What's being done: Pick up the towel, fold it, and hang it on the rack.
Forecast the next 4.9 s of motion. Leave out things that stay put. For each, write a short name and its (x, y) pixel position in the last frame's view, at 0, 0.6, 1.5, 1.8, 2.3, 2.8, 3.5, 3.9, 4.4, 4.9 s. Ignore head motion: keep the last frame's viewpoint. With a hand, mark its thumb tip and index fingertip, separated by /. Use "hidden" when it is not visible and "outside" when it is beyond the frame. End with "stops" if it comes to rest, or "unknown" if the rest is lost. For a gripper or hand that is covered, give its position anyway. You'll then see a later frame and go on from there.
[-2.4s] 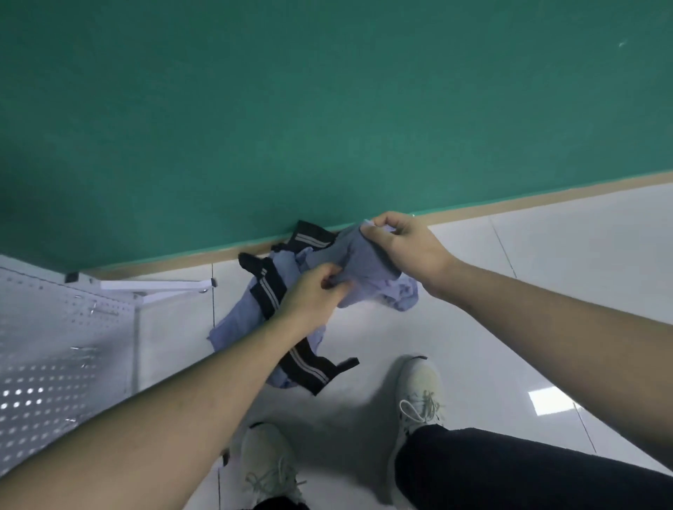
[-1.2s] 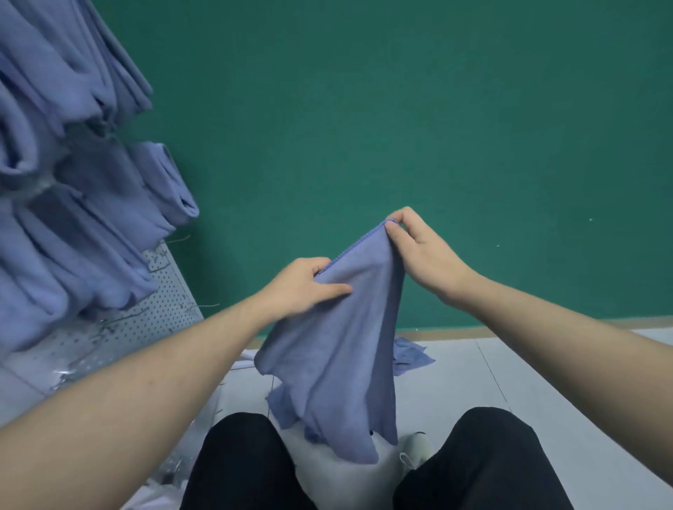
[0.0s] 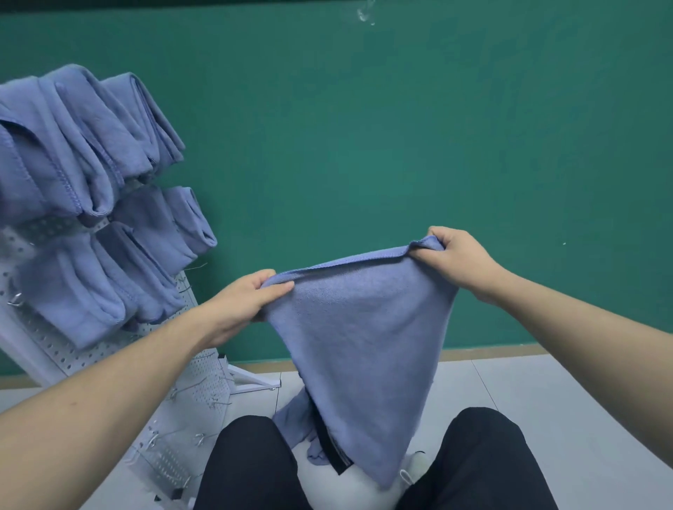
blue-purple towel: (366, 347) (345, 361) (362, 373) (366, 380) (372, 388) (363, 372) (357, 389) (378, 375) (362, 355) (367, 373)
left hand: (303, 285)/(290, 291) (302, 279)/(292, 278) (367, 282)/(369, 273) (363, 288)/(373, 286) (372, 291)/(377, 290) (352, 287)/(357, 286) (342, 299)/(344, 299) (330, 288)/(332, 290) (331, 275)/(342, 285) (351, 311)/(350, 306)
right hand: (408, 248)/(435, 254) (397, 267)/(404, 262) (372, 277)/(352, 287) (390, 283)/(390, 274) (380, 306)/(397, 289) (402, 328)/(411, 333) (408, 340)/(422, 337) (398, 304)/(410, 284) (396, 276)/(382, 278) (375, 298)/(363, 314)

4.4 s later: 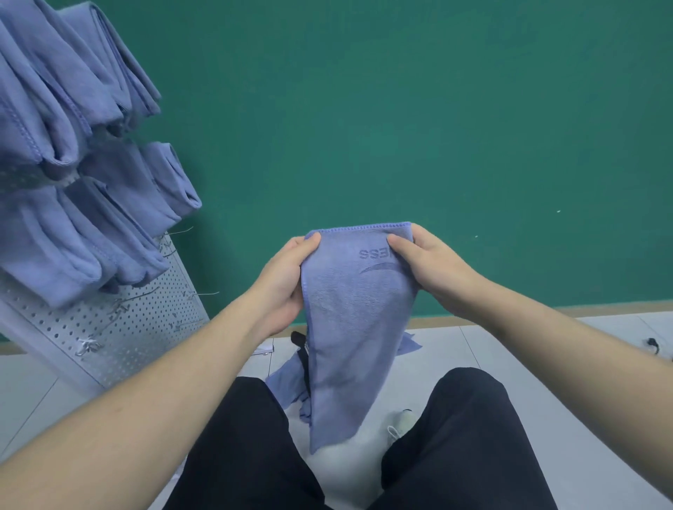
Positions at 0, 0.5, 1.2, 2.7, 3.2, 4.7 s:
blue-purple towel: (352, 315) (357, 334) (358, 329) (348, 336) (370, 341) (370, 338)
left hand: (321, 234)/(333, 246) (342, 272)/(342, 268) (346, 287)/(352, 282) (334, 279)/(337, 279) (349, 301)/(334, 287) (344, 298)/(355, 282)
right hand: (389, 236)/(375, 238) (367, 259)/(354, 276) (365, 265)/(358, 276) (374, 288)/(371, 297) (393, 286)/(402, 297) (394, 283)/(390, 292)

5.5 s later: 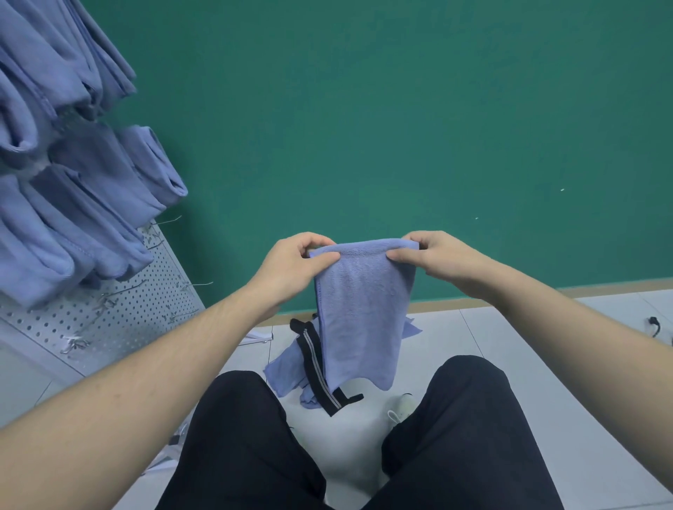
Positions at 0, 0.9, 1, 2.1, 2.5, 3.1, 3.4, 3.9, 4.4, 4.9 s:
blue-purple towel: (363, 310) (378, 312) (380, 310) (355, 312) (352, 319) (354, 304) (334, 305) (322, 321) (269, 323) (192, 342)
left hand: (337, 255)/(337, 251) (358, 269)/(364, 269) (353, 268)/(351, 267) (354, 254)/(344, 258) (354, 257)/(351, 251) (326, 227)/(335, 225) (280, 260)/(288, 253) (320, 297)/(318, 277) (263, 294)/(266, 277) (183, 318)/(180, 323)
right hand: (387, 252)/(395, 260) (376, 258)/(382, 248) (373, 255)/(382, 248) (358, 254)/(362, 268) (375, 266)/(369, 251) (336, 293)/(345, 284) (331, 302)/(354, 304) (300, 323)/(315, 307) (266, 315)/(274, 313) (188, 318)/(181, 308)

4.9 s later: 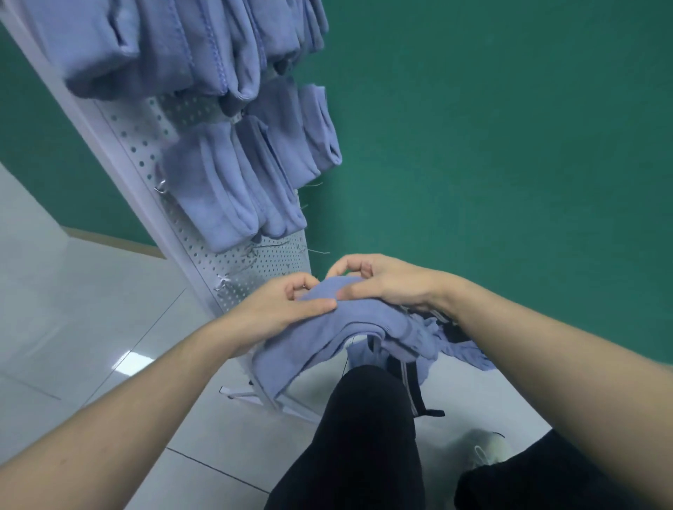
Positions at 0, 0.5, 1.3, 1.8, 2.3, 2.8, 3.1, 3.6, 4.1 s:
blue-purple towel: (336, 326) (296, 303) (264, 305) (259, 311) (265, 307) (269, 312) (267, 309) (253, 289) (253, 289)
left hand: (338, 301)/(328, 302) (274, 285)/(268, 279) (238, 254)/(240, 244) (245, 251)/(252, 248) (236, 273)/(239, 256) (241, 293)/(240, 264) (249, 304)/(247, 274) (381, 292)/(380, 277) (423, 324)/(421, 316)
right hand: (336, 299)/(329, 285) (304, 274)/(303, 274) (262, 236)/(255, 231) (270, 267)/(253, 248) (261, 246)/(259, 258) (249, 290)/(259, 272) (263, 306)/(276, 286) (406, 307)/(412, 296) (474, 337)/(474, 335)

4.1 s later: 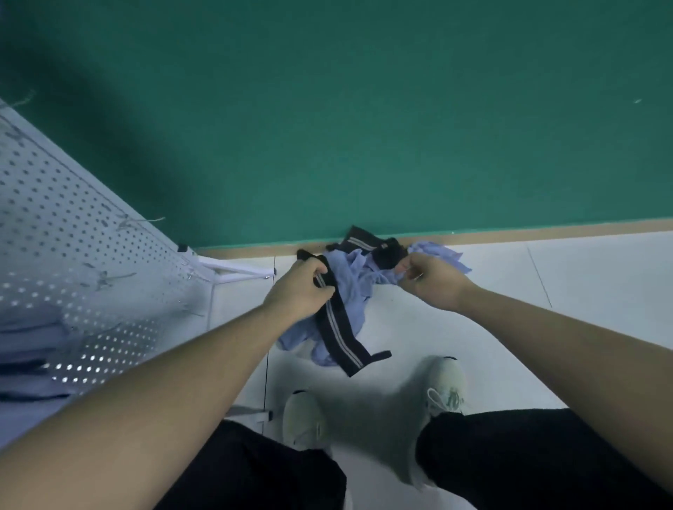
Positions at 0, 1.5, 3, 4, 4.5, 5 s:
blue-purple towel: (363, 271) (363, 244) outside outside outside outside
left hand: (331, 286)/(327, 273) (365, 255)/(356, 247) unknown
right hand: (403, 281)/(402, 276) (364, 206)/(380, 222) unknown

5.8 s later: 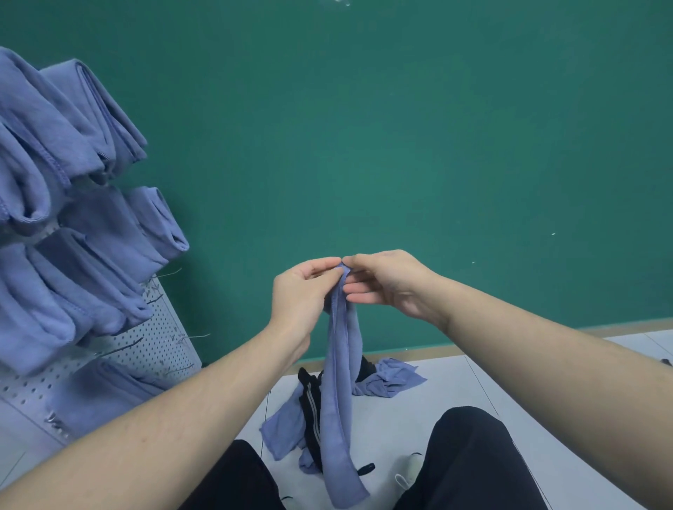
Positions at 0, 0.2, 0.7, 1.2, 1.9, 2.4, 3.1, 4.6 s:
blue-purple towel: (341, 373) (338, 368) (355, 350) (341, 356) (349, 305) (354, 358) (351, 361) (356, 377)
left hand: (341, 270)/(340, 263) (344, 267)/(335, 258) (333, 263)/(338, 249) (307, 253)/(314, 239) (296, 205)/(298, 198) (329, 275)/(337, 264) (335, 334)/(344, 332) (315, 306)/(319, 315)
right hand: (344, 264)/(343, 273) (350, 269)/(333, 275) (355, 290)/(344, 270) (373, 315)/(383, 316) (374, 192)/(359, 195) (369, 218)/(357, 246) (353, 298)/(350, 304) (382, 316)/(395, 307)

